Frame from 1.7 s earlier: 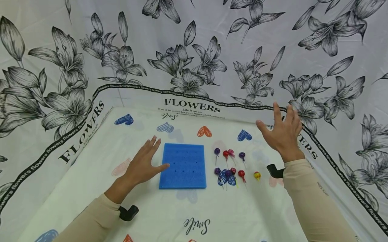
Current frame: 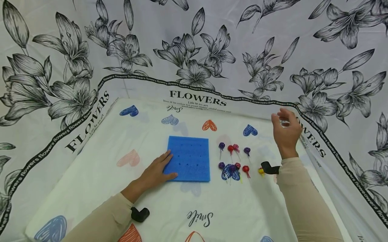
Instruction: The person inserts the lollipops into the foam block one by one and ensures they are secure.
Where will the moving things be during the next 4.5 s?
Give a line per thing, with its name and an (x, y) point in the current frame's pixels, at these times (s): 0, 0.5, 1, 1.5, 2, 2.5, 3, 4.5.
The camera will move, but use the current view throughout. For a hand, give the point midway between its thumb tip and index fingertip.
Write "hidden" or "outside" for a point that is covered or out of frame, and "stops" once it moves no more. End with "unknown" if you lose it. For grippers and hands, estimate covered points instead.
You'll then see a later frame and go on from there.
purple lollipop: (247, 151) (247, 151) (247, 151) (247, 151) (247, 151) (247, 151) (251, 136) (224, 114)
right hand: (274, 111) (264, 118) (251, 132) (245, 138) (243, 143) (243, 144) (247, 132) (223, 112)

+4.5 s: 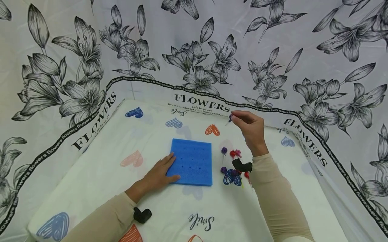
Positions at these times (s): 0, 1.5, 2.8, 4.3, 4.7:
purple lollipop: (231, 118) (190, 130) (185, 142) stops
right hand: (229, 116) (185, 129) (180, 140) (203, 128) (217, 125)

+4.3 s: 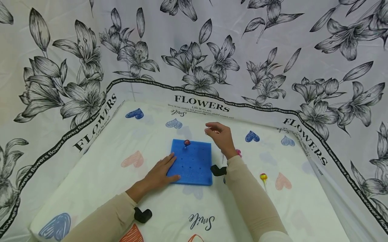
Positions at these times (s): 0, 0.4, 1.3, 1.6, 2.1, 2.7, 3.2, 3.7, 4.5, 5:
pink lollipop: (238, 153) (238, 153) (238, 153) (238, 153) (238, 153) (238, 153) (238, 153) (239, 141) (235, 130) (235, 123)
right hand: (202, 128) (216, 125) (236, 131) (236, 135) (235, 142) (232, 148) (233, 149) (234, 139) (231, 129) (231, 123)

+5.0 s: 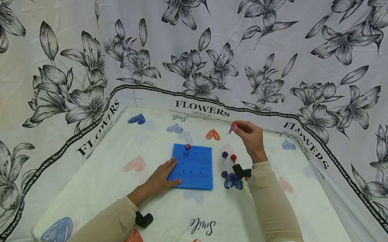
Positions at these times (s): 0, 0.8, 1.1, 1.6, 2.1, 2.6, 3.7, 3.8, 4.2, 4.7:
pink lollipop: (233, 126) (220, 126) (213, 128) (207, 131) (202, 137) (198, 143) (196, 147) stops
right hand: (230, 126) (218, 125) (210, 128) (204, 131) (198, 136) (194, 142) (191, 147) (190, 147) (206, 135) (229, 125)

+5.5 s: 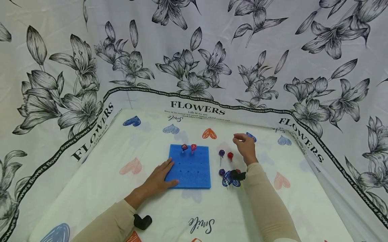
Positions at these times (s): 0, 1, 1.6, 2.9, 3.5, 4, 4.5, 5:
red lollipop: (230, 155) (230, 155) (231, 147) (227, 137) (222, 131) (215, 128) (207, 135) (204, 143)
right hand: (230, 138) (225, 152) (227, 144) (223, 136) (219, 129) (212, 126) (204, 133) (200, 141)

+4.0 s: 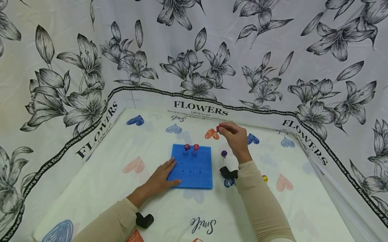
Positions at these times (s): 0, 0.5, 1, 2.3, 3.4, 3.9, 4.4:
red lollipop: (218, 128) (210, 135) (207, 143) (205, 148) stops
right hand: (215, 127) (207, 133) (203, 141) (203, 141) (221, 129) (221, 139) (220, 147)

